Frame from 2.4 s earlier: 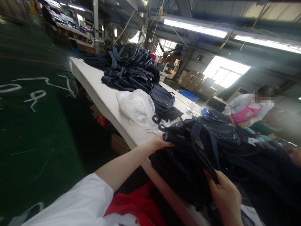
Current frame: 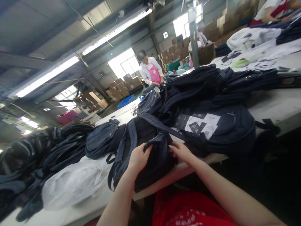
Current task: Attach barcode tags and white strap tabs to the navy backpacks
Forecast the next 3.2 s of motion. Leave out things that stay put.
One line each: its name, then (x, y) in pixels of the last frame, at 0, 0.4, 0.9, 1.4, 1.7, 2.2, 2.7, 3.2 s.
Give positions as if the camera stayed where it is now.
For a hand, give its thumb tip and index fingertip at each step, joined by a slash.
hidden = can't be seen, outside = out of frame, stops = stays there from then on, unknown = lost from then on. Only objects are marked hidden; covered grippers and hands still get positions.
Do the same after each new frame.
left hand: (151, 145)/(151, 147) (150, 145)/(150, 145) (143, 138)/(142, 140) (147, 141)/(148, 141) (150, 144)/(150, 143) (154, 160)/(159, 148) (167, 169)/(160, 150) (165, 168)/(161, 152)
right hand: (169, 146)/(168, 145) (162, 148)/(160, 137) (168, 132)/(161, 138) (158, 146)/(154, 144) (158, 151)/(153, 153) (167, 149)/(169, 150) (174, 144)/(167, 137) (172, 139)/(170, 131)

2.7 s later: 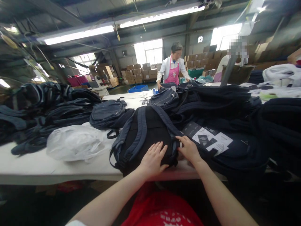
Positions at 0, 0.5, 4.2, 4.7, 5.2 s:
navy backpack with black back panel: (147, 137) (145, 136) (144, 132) (144, 132) (138, 140)
right hand: (180, 147)/(175, 138) (179, 142)/(178, 133) (161, 166)/(161, 150) (161, 166)/(161, 150) (162, 164)/(159, 148)

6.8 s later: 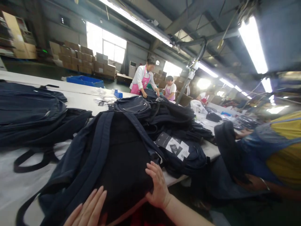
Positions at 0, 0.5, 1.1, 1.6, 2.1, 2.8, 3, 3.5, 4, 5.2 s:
navy backpack with black back panel: (111, 164) (111, 148) (122, 160) (128, 167) (127, 179) (126, 163) (123, 161) (124, 159) (118, 163) (123, 164)
left hand: (103, 210)/(106, 193) (124, 177)/(132, 156) (94, 211)/(95, 187) (79, 210)/(60, 205) outside/(100, 219) (76, 194)/(61, 196) (79, 193)/(60, 199) unknown
right hand: (148, 190)/(147, 171) (145, 186)/(146, 173) (148, 187)/(148, 171) (148, 172)/(143, 167) (106, 179)/(76, 183) (98, 133)/(79, 141) (101, 133)/(83, 140) (101, 136)/(86, 141) (109, 131)/(90, 141) (142, 119)/(134, 115)

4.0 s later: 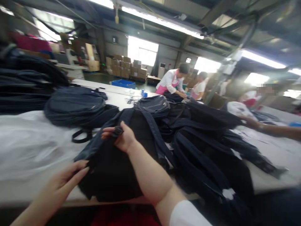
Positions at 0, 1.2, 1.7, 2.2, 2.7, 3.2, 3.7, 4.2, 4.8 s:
navy backpack with black back panel: (125, 154) (130, 157) (132, 157) (126, 164) (131, 161) (133, 168) (133, 166) (130, 168) (130, 163)
left hand: (90, 168)/(93, 167) (103, 149)/(100, 154) (105, 156)/(101, 158) (105, 156)/(104, 154) (98, 162)/(93, 166) (108, 167)/(99, 178) (107, 163)/(105, 169) (112, 157)/(112, 168) (98, 147)/(101, 154)
right hand: (124, 125)/(106, 130) (156, 118)/(147, 113) (154, 119)/(146, 115) (136, 128)/(128, 141) (96, 190)/(81, 204) (96, 219)/outside (119, 178)/(109, 169) (90, 225)/(72, 216) (111, 196)/(118, 165)

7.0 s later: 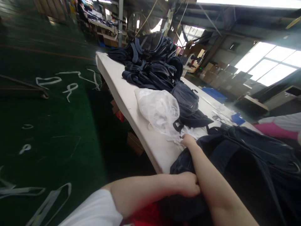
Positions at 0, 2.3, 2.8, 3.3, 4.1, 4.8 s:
navy backpack with black back panel: hidden (243, 206) (238, 201) (243, 206) (248, 213) (237, 205)
white strap tab: (182, 137) hidden (214, 173) (220, 178) (223, 201) (209, 177)
right hand: (179, 140)/(181, 139) (226, 194)/(219, 191) (211, 174)/(215, 177) (224, 188)/(220, 185) (238, 212)/(234, 214) (210, 176)/(208, 176)

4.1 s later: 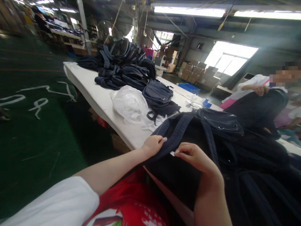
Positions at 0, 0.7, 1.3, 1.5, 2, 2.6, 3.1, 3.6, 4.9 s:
white strap tab: (172, 153) (167, 143) (168, 147) (168, 147) (168, 147) (177, 156) (173, 158) (170, 146) (169, 148)
left hand: (166, 139)/(162, 145) (166, 143)/(166, 145) (165, 142)/(165, 145) (164, 141)/(165, 145) (166, 142)/(165, 148) (167, 143)/(164, 149) (167, 141)/(164, 147) (167, 144)/(167, 150) (166, 142)/(167, 147)
right hand: (175, 152)/(174, 156) (165, 141)/(167, 142) (165, 139)/(165, 139) (165, 139)/(165, 141) (167, 138)/(166, 141) (178, 135)/(175, 140) (177, 161)/(174, 158) (169, 144)/(169, 145) (169, 141)/(166, 143)

